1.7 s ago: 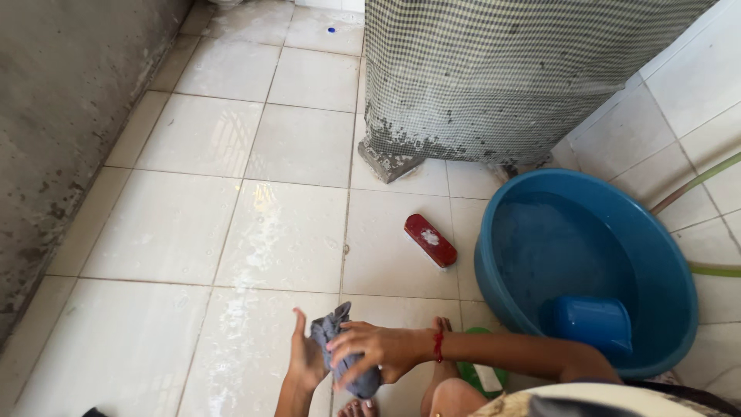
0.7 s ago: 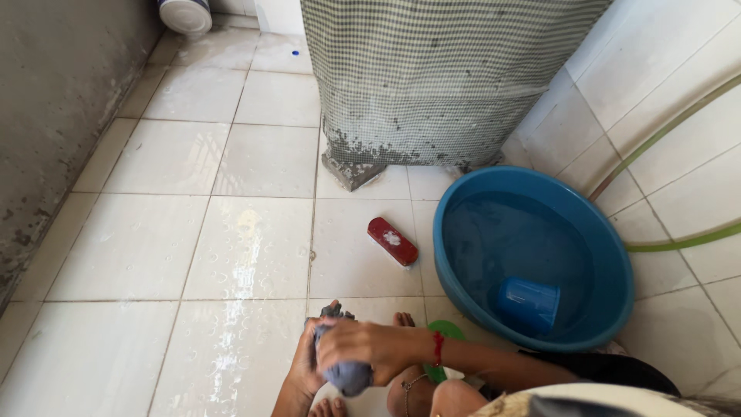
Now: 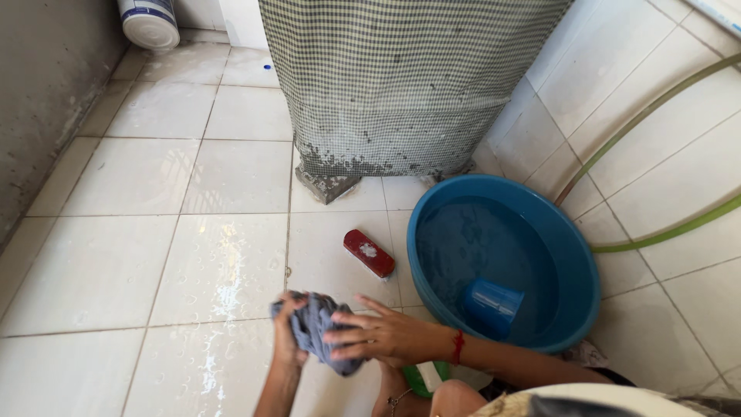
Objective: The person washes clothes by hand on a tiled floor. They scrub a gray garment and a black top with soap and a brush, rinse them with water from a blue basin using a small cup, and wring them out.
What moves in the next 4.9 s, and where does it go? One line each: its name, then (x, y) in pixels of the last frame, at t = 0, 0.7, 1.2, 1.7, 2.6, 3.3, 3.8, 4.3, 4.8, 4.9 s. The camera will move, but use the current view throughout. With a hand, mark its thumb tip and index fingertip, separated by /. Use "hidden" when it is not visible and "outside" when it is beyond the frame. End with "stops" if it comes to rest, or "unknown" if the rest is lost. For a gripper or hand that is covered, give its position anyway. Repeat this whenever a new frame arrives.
gray garment: (324, 330) (339, 341) (347, 344) (348, 348) (334, 351) (314, 330) (323, 321) (320, 305) (322, 320) (320, 318)
left hand: (301, 301)/(302, 296) (369, 384)/(380, 347) (356, 370)/(351, 320) (363, 372)/(355, 347) (285, 296)/(300, 312) (339, 302)/(331, 304) (335, 291)/(325, 288) (319, 277)/(303, 277) (319, 287)/(311, 294) (315, 288)/(306, 294)
right hand: (363, 361)/(334, 353) (346, 344)/(342, 312) (345, 340)/(341, 311) (369, 348)/(378, 314) (321, 361)/(323, 343) (309, 394)/(312, 375) (316, 358)/(316, 353) (315, 345)/(316, 340) (293, 360)/(299, 362) (292, 360)/(298, 364)

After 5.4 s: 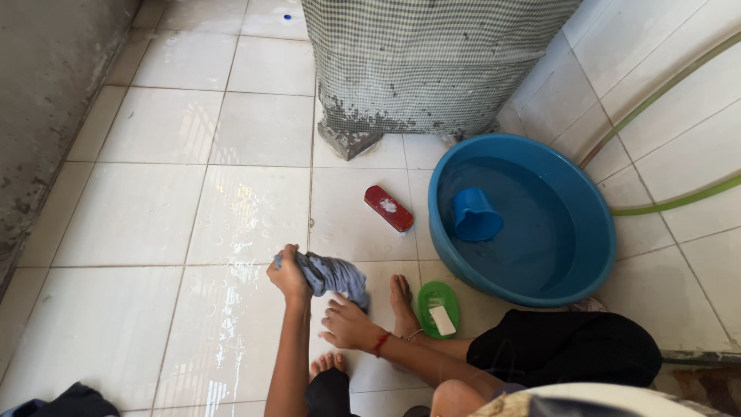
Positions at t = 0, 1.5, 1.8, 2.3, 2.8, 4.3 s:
gray garment: (330, 277) (346, 228) (370, 210) (588, 169) (692, 349) hidden
left hand: (292, 245)/(300, 253) (291, 257)/(282, 253) (314, 234)/(303, 227) (442, 264)/(436, 250) (508, 357)/(511, 338) (185, 332)/(189, 302)
right hand: (322, 334)/(331, 325) (343, 247)/(343, 212) (369, 228)/(369, 194) (593, 168)/(566, 154) (699, 372)/(709, 327) (331, 301)/(302, 285)

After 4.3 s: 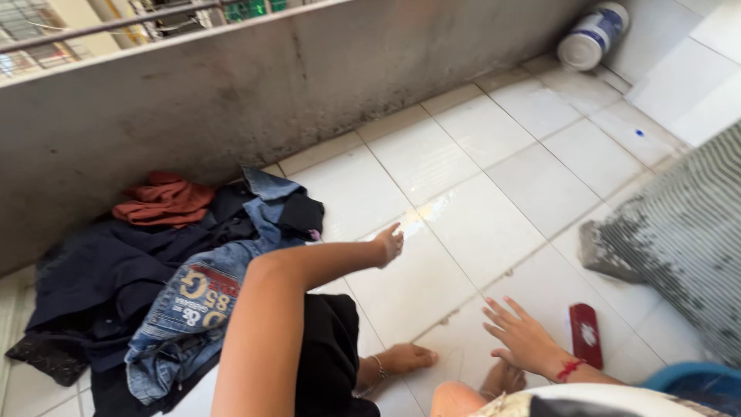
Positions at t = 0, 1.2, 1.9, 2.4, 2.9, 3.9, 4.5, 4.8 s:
black top: (301, 215) (301, 215) (261, 218) (288, 190) (522, 235) (518, 279) (526, 289) (514, 284)
left hand: (382, 263)/(399, 251) (294, 224)/(276, 228) (255, 200)/(241, 197) (305, 159)/(285, 143) (533, 184)/(523, 174) (483, 239)/(488, 244) (483, 233)/(483, 238) (459, 272)/(466, 273)
right hand: (494, 357)/(484, 322) (491, 350)/(485, 327) (537, 361)/(536, 338) (522, 334)/(518, 310) (533, 276)/(532, 258) (570, 307)/(570, 297) (598, 296)/(595, 293) (569, 338)/(563, 328)

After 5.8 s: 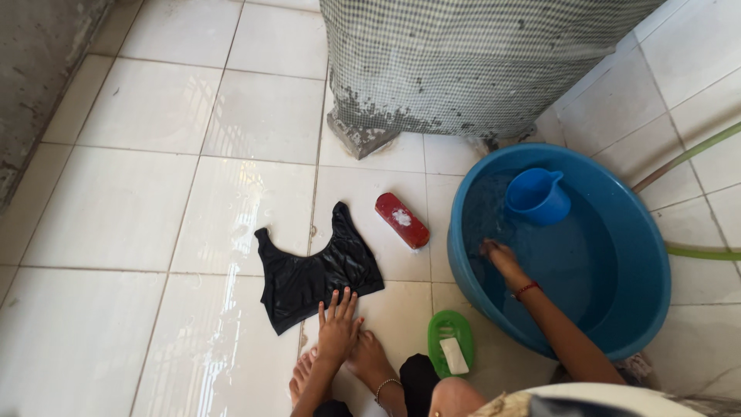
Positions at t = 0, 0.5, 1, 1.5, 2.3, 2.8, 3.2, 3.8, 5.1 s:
black top: (320, 276) (318, 271) (320, 272) (320, 272) (310, 280) (317, 273) (310, 292) (315, 298) (309, 294)
white soap bar: (454, 356) (454, 356) (454, 356) (454, 356) (441, 335) (357, 291) (336, 288) (311, 284) (315, 274)
left hand: (360, 318)/(353, 293) (358, 312)/(350, 290) (350, 312)/(340, 290) (334, 312)/(327, 292) (346, 317)/(340, 304) (327, 322)/(320, 299) (327, 343)/(324, 322) (326, 332)/(321, 319) (307, 336)/(276, 284)
right hand: (483, 239)/(481, 245) (382, 250)/(368, 252) (502, 257)/(499, 255) (456, 297)/(456, 293) (441, 341)/(441, 324) (358, 286)/(352, 279) (303, 290)/(286, 278) (323, 294)/(312, 286) (316, 288)/(321, 266)

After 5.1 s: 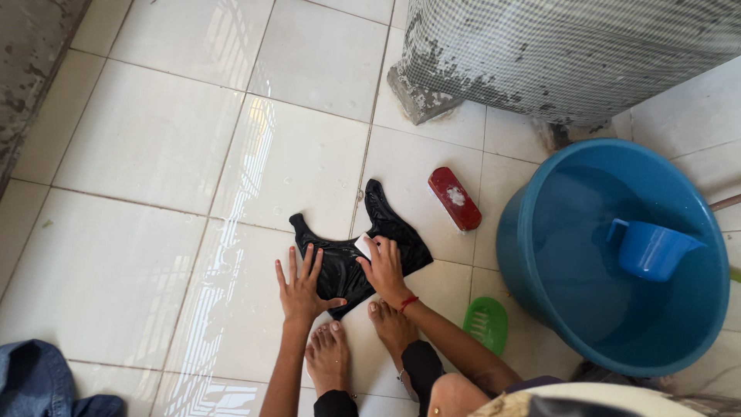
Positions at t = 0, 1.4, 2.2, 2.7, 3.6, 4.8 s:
black top: (351, 264) (354, 261) (357, 251) (355, 256) (365, 255) (358, 256)
white soap bar: (364, 246) (380, 249) (375, 238) (379, 234) (325, 259) (293, 228)
left hand: (345, 307)/(317, 249) (348, 308)/(312, 247) (349, 301)/(312, 248) (345, 314)/(351, 285) (349, 338)/(342, 315) (362, 333)/(360, 319)
right hand: (359, 258)/(366, 236) (387, 241)/(383, 224) (362, 273)/(363, 247) (384, 244)/(383, 227) (332, 265)/(323, 259) (295, 227)/(296, 220)

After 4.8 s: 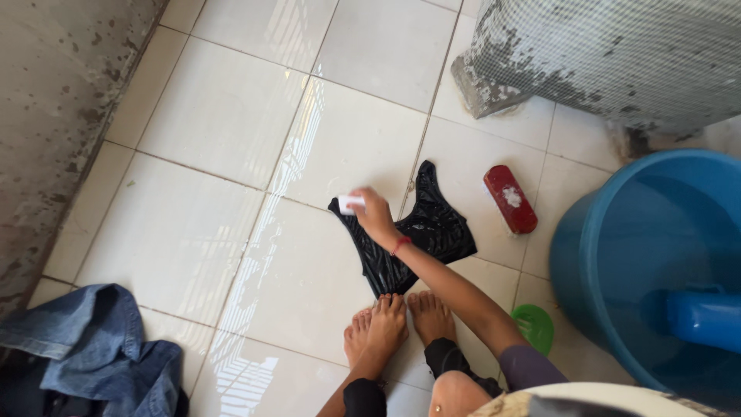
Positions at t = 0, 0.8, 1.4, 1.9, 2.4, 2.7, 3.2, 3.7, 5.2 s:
white soap bar: (350, 204) (358, 231) (390, 229) (416, 227) (431, 185) (423, 188) (441, 182) (453, 172) hidden
left hand: (400, 316)/(400, 302) (402, 315)/(402, 305) (403, 315)/(404, 305) (409, 304)/(408, 287) (441, 283)/(445, 257) (439, 285)/(444, 261) (441, 287)/(444, 275) (444, 286)/(444, 278) (433, 224)/(428, 217)
right hand: (349, 204)/(351, 197) (352, 228)/(350, 221) (349, 224)/(344, 215) (415, 230)/(417, 224) (427, 182)/(433, 179) (421, 181)/(427, 176) (438, 175)/(446, 172) (445, 173)/(454, 171) (517, 304)/(531, 295)

